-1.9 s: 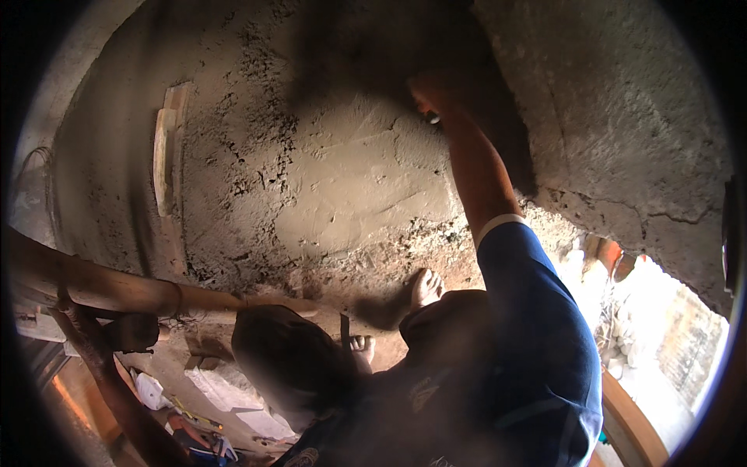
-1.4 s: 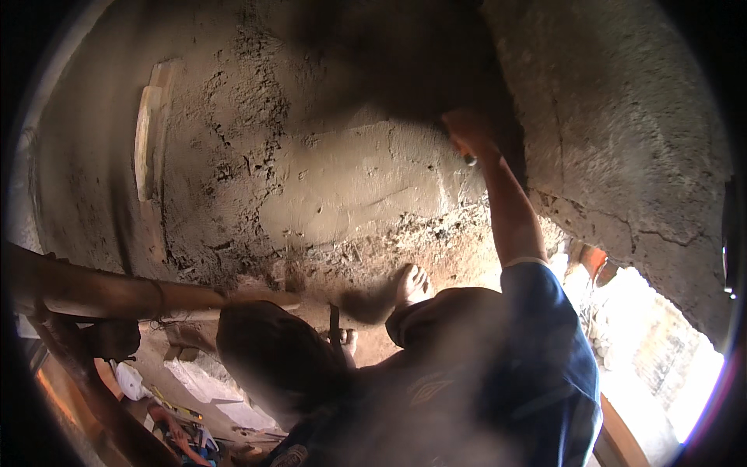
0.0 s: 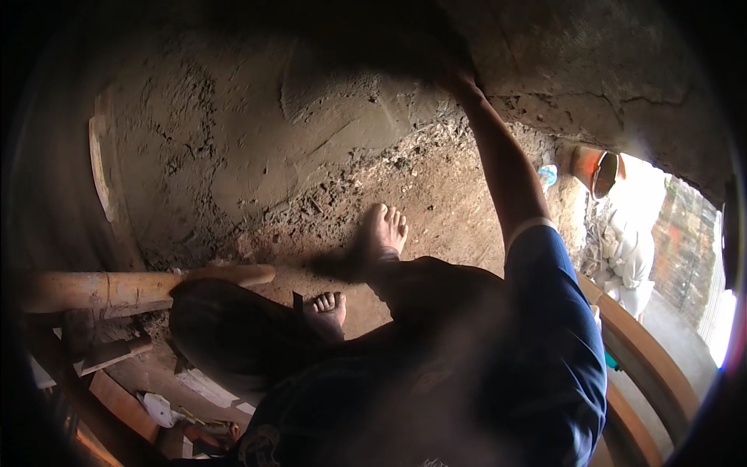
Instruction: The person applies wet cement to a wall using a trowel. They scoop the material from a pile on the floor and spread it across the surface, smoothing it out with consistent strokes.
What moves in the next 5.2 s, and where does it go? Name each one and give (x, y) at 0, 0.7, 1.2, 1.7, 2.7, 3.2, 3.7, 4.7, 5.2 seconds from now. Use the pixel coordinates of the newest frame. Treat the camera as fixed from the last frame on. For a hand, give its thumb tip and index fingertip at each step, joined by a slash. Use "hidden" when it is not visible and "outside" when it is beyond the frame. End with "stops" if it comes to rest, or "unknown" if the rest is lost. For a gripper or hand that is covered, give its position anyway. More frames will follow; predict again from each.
metal masonry trowel: (420, 61) (421, 75) (422, 85) (425, 78) (418, 81) (441, 126) (446, 130) (396, 178) (433, 125)
right hand: (434, 63)/(437, 46) (422, 42)/(425, 31) (457, 96)/(450, 85) (452, 92)/(452, 85) (447, 87)/(437, 76) (466, 141)/(466, 137) (465, 148)/(467, 145) (431, 198)/(435, 201) (444, 148)/(447, 163)

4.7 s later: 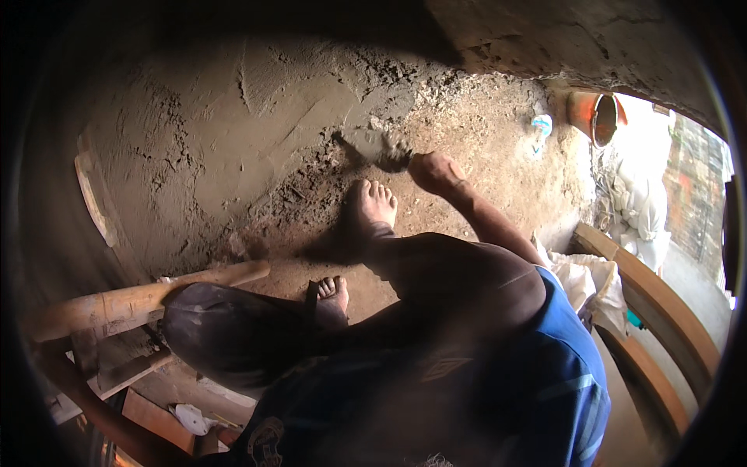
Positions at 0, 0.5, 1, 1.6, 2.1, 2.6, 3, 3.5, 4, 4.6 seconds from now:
metal masonry trowel: (378, 149) (405, 88) (409, 102) (459, 100) (395, 116) (453, 109) (399, 99) (387, 121) (335, 133) (379, 101)
right hand: (418, 164)/(423, 167) (421, 110)/(427, 126) (435, 127)/(440, 141) (466, 113)/(468, 126) (421, 139)/(425, 141) (463, 127)/(465, 141) (416, 117)/(424, 129) (421, 136)/(426, 151) (382, 147)/(394, 154) (416, 123)/(414, 129)

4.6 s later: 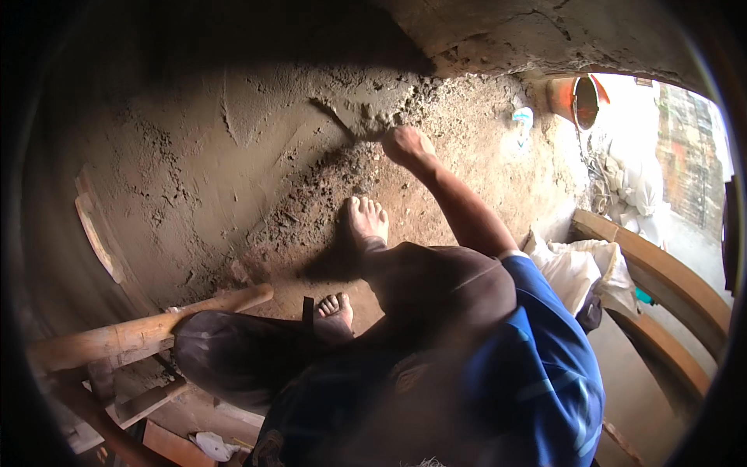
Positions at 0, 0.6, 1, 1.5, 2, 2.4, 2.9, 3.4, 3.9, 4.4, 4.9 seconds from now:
metal masonry trowel: (360, 120) (400, 103) (446, 98) (326, 6) (343, 41) (351, 36) (361, 30) (384, 69) (330, 56) (378, 72) (284, 107)
left hand: (52, 369)/(49, 359) (58, 375)/(56, 367) (68, 391)/(65, 384) (64, 387)/(60, 374) (63, 387)/(62, 375) (64, 389)/(64, 374) (73, 401)/(77, 390) (73, 391)/(72, 389) (70, 389)/(63, 378) (67, 382)/(59, 375) (59, 373)/(48, 360)
right hand: (397, 137)/(397, 143) (420, 114)/(423, 125) (449, 129)/(449, 136) (339, 21)/(349, 19) (353, 43)/(360, 39) outside (369, 41)/(374, 37) (405, 71)/(409, 67) (346, 60)/(345, 54) (382, 109)/(390, 102) (321, 124)/(311, 120)

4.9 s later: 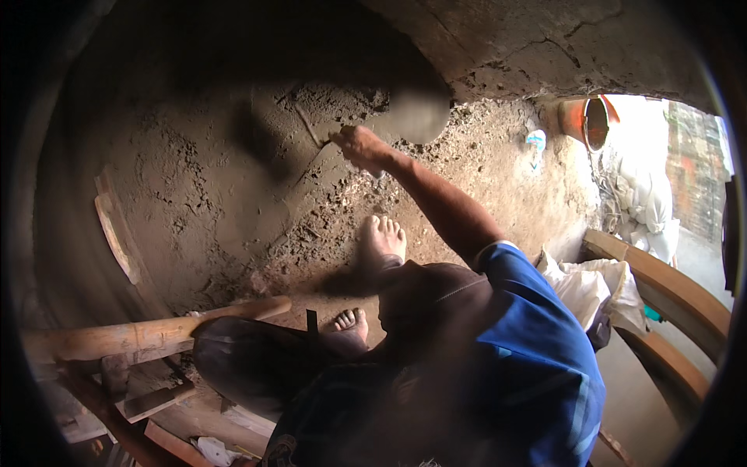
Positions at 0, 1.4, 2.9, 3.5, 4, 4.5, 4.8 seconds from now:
metal masonry trowel: (306, 126) (436, 121) (441, 125) (381, 169) (442, 116) (326, 144) (358, 92)
left hand: (66, 366)/(55, 352) (67, 359)/(67, 353) (58, 364)/(56, 353) (71, 364)/(79, 366) (63, 374)/(64, 367) (72, 381)/(58, 370) (70, 383)/(63, 370)
right hand: (342, 144)/(332, 140) (443, 143)/(451, 147) (453, 144)/(457, 155) (406, 187)/(413, 189) (447, 133)/(450, 143) (362, 154)/(368, 158) (393, 89)/(397, 90)

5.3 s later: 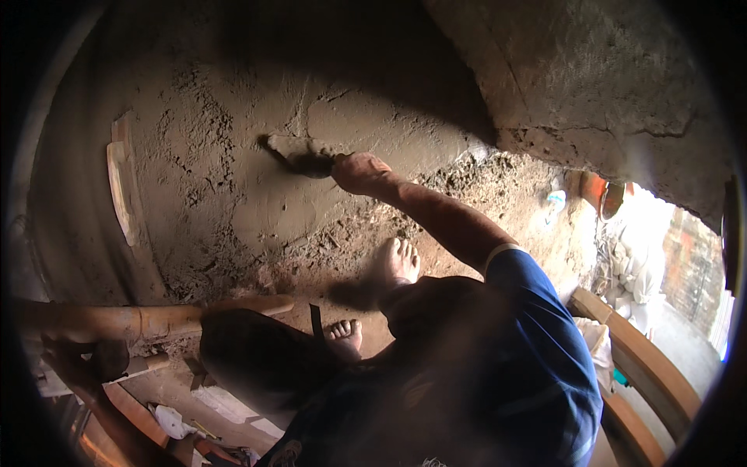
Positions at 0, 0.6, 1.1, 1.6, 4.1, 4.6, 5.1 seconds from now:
metal masonry trowel: (303, 153) (385, 89) (281, 144) (310, 150) (406, 79) (383, 80) (406, 91)
left hand: (58, 344)/(47, 333) (52, 358)/(52, 336) stops
right hand: (352, 161)/(358, 161) (406, 90)/(412, 91) (331, 157)/(328, 146) (372, 148)/(369, 139) (417, 104)/(420, 100) (404, 97)/(408, 93) (429, 98)/(433, 100)

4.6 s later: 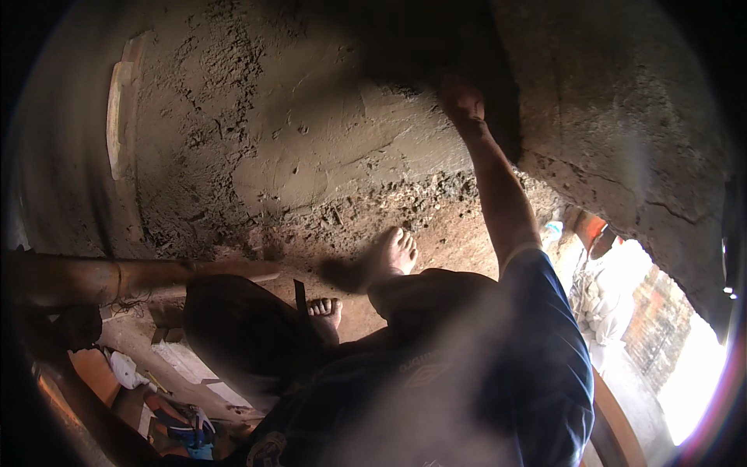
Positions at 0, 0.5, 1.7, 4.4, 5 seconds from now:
metal masonry trowel: (426, 68) (446, 86) (412, 111) (459, 113) (462, 113)
right hand: (443, 91)/(447, 88) (467, 99)/(470, 102) (434, 148)/(439, 147) (474, 131)/(480, 126) (462, 134)/(463, 137)

